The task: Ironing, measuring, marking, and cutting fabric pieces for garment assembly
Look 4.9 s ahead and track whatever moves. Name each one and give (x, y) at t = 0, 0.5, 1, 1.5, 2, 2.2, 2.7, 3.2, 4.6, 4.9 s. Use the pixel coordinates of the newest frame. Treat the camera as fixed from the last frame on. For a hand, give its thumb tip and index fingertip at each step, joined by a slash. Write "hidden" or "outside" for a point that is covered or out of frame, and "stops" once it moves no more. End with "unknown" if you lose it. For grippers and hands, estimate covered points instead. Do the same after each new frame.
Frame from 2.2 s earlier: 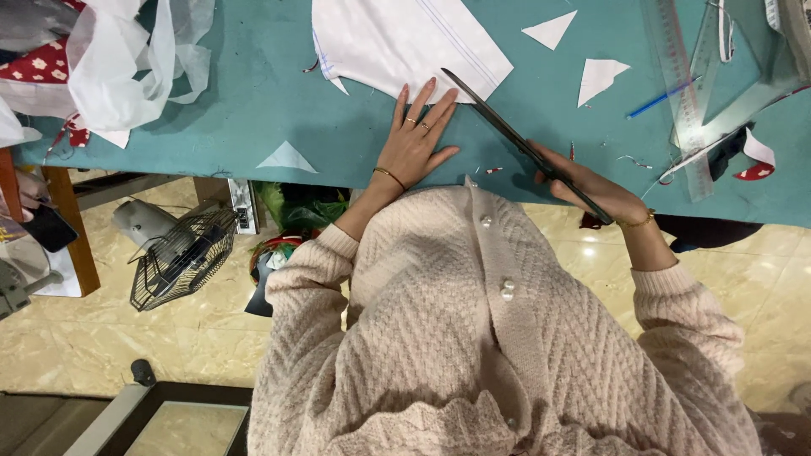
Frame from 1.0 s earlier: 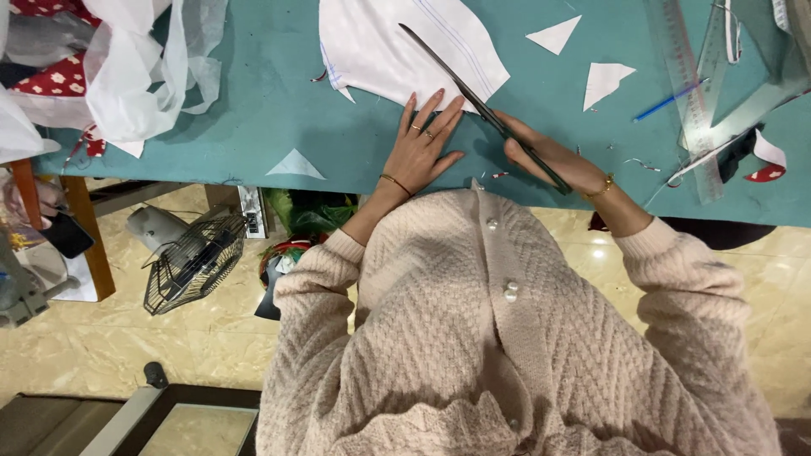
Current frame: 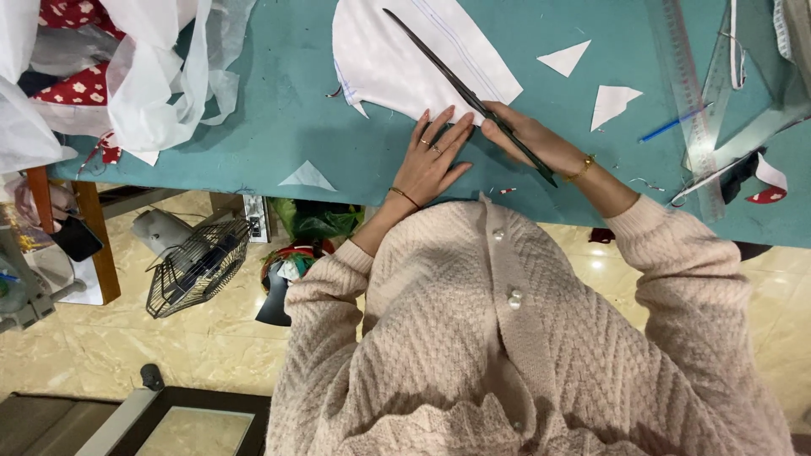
large black tailor's scissors: (471, 99) (461, 86) (453, 78) (519, 105) (568, 198) (571, 202) (546, 160) (543, 154) (517, 120) (505, 103)
small red floral fabric piece with white backing: (388, 61) (388, 61) (388, 61) (283, 65) (297, 65) stops
left hand: (475, 161)/(476, 125) (474, 159)/(474, 124) (472, 158)/(468, 122) (283, 81)/(224, 76) (486, 131)/(484, 116) (484, 121)/(481, 119) (490, 120)/(483, 124) (491, 120)/(486, 122) (496, 125)/(493, 126) (498, 125)/(489, 129)
right hand: (481, 120)/(471, 106) (467, 102)/(462, 101) (455, 95)/(466, 105) (555, 134)/(504, 138) (603, 226)/(564, 238) (603, 224)/(563, 237) (563, 190)/(544, 159) (558, 183)/(540, 152) (531, 143)/(510, 132) (520, 123)/(503, 120)

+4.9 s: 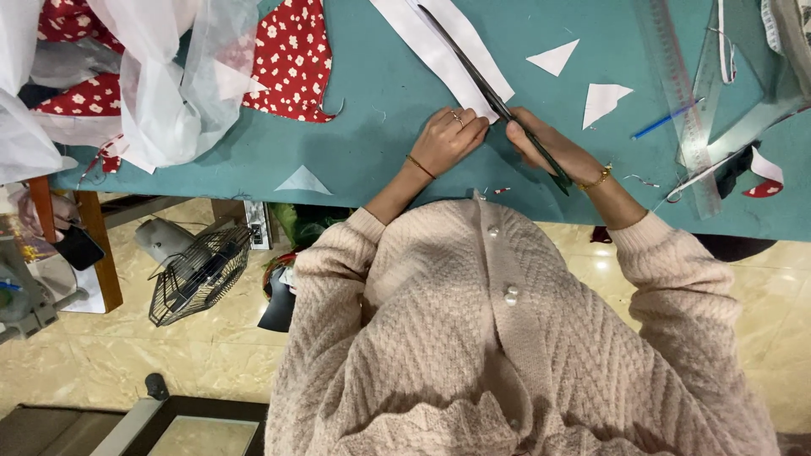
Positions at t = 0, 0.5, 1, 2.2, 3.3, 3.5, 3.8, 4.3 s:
large black tailor's scissors: (494, 101) (498, 103) (477, 77) (465, 77) (461, 79) (457, 74) stops
left hand: (488, 123)/(479, 128) (487, 123)/(478, 125) (488, 125)/(479, 131) (390, 19)/outside (394, 22)/outside stops
right hand: (508, 121)/(493, 119) (510, 118)/(497, 129) (489, 98)/(483, 106) (477, 103)/(483, 120) (471, 98)/(491, 116) (471, 92)/(487, 114) (465, 84)/(478, 109) (464, 87)/(475, 105)

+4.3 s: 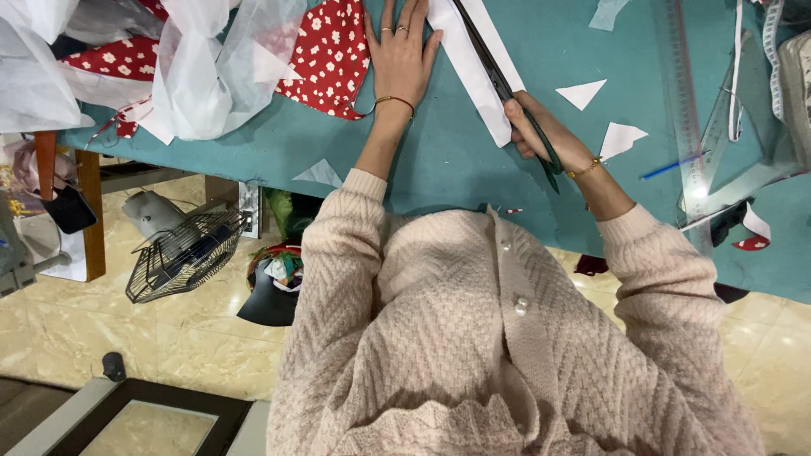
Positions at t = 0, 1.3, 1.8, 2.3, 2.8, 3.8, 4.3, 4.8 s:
large black tailor's scissors: (501, 84) (604, 80) (606, 80) (606, 80) (606, 80) (606, 80) (612, 47) (627, 6)
long white fabric strip: (474, 63) (482, 67) (493, 71) (480, 49) (473, 38) (472, 38) outside outside
right hand: (505, 102)/(509, 120) (587, 125)/(624, 87) (525, 100)/(538, 96) (516, 95)/(527, 82) (522, 51)/(530, 48) (510, 72)/(513, 66) (551, 73)/(602, 28) (620, 53)/(648, 30)

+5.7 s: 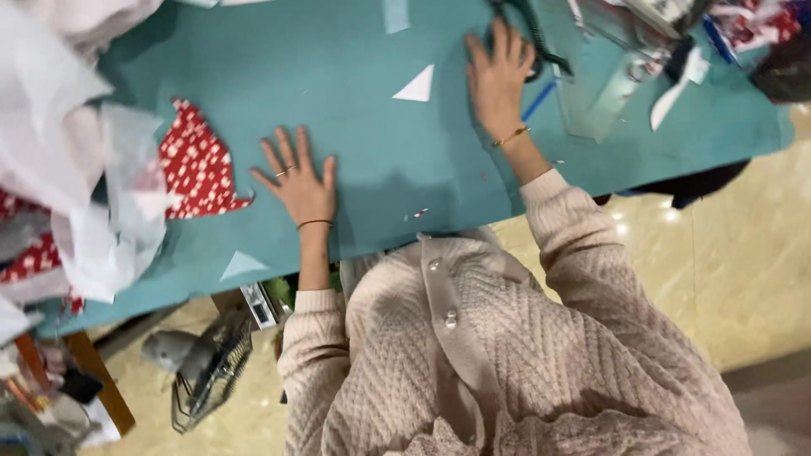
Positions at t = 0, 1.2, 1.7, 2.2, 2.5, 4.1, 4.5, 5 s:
large black tailor's scissors: (517, 19) (530, 63) (530, 63) (530, 63) (530, 63) (530, 63) hidden hidden
small red floral fabric piece with white backing: (196, 167) (196, 167) (171, 188) (139, 190) (140, 184) hidden hidden hidden
large plain white fabric panel: hidden hidden hidden hidden (327, 141) (136, 193) stops
left hand: (334, 155)/(298, 127) (327, 121)/(289, 105) (224, 132)/(181, 118) (193, 144)/(154, 134) (193, 138)/(156, 127) (288, 165)/(265, 149) (353, 191)/(300, 111) (276, 161)/(281, 150)

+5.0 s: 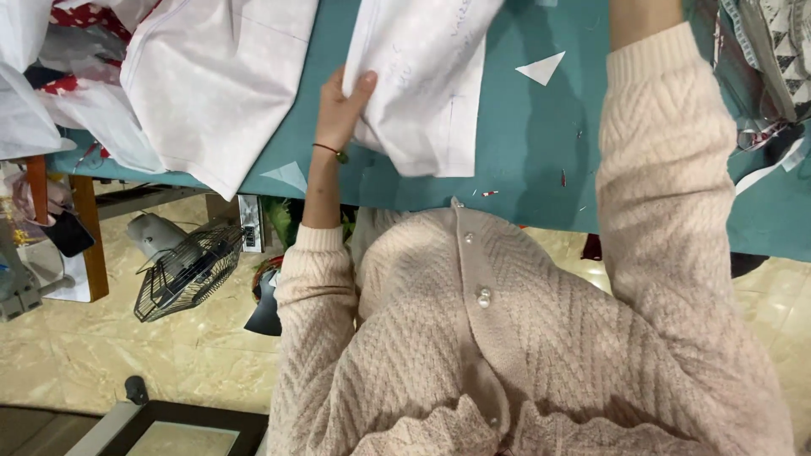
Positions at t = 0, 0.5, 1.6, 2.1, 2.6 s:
white fabric panel with blue markings: (418, 76) (440, 54) (479, 131) (464, 135) (463, 134)
left hand: (376, 79)/(375, 70) (328, 78)/(320, 72) (395, 147)/(381, 135) (378, 152)/(366, 146) (363, 168)/(364, 176)

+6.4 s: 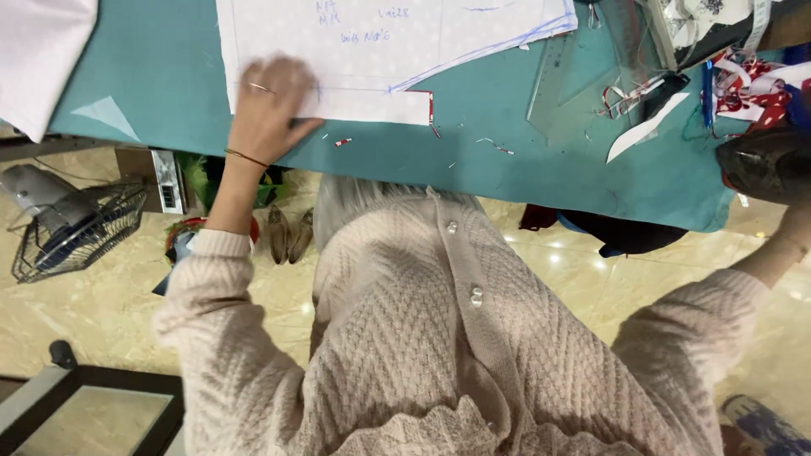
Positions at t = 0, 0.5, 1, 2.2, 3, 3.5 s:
white fabric panel with blue markings: (355, 41) (343, 49) (356, 23) (349, 14) (357, 42) (346, 43)
steam iron with red handle: hidden (701, 189) (557, 220) (610, 181) (597, 166) (597, 166)
left hand: (315, 108)/(302, 77) (311, 111)/(308, 101) (465, 144)/(482, 129) (523, 77)/(530, 76) (273, 93)/(289, 97) (278, 94)/(268, 92)

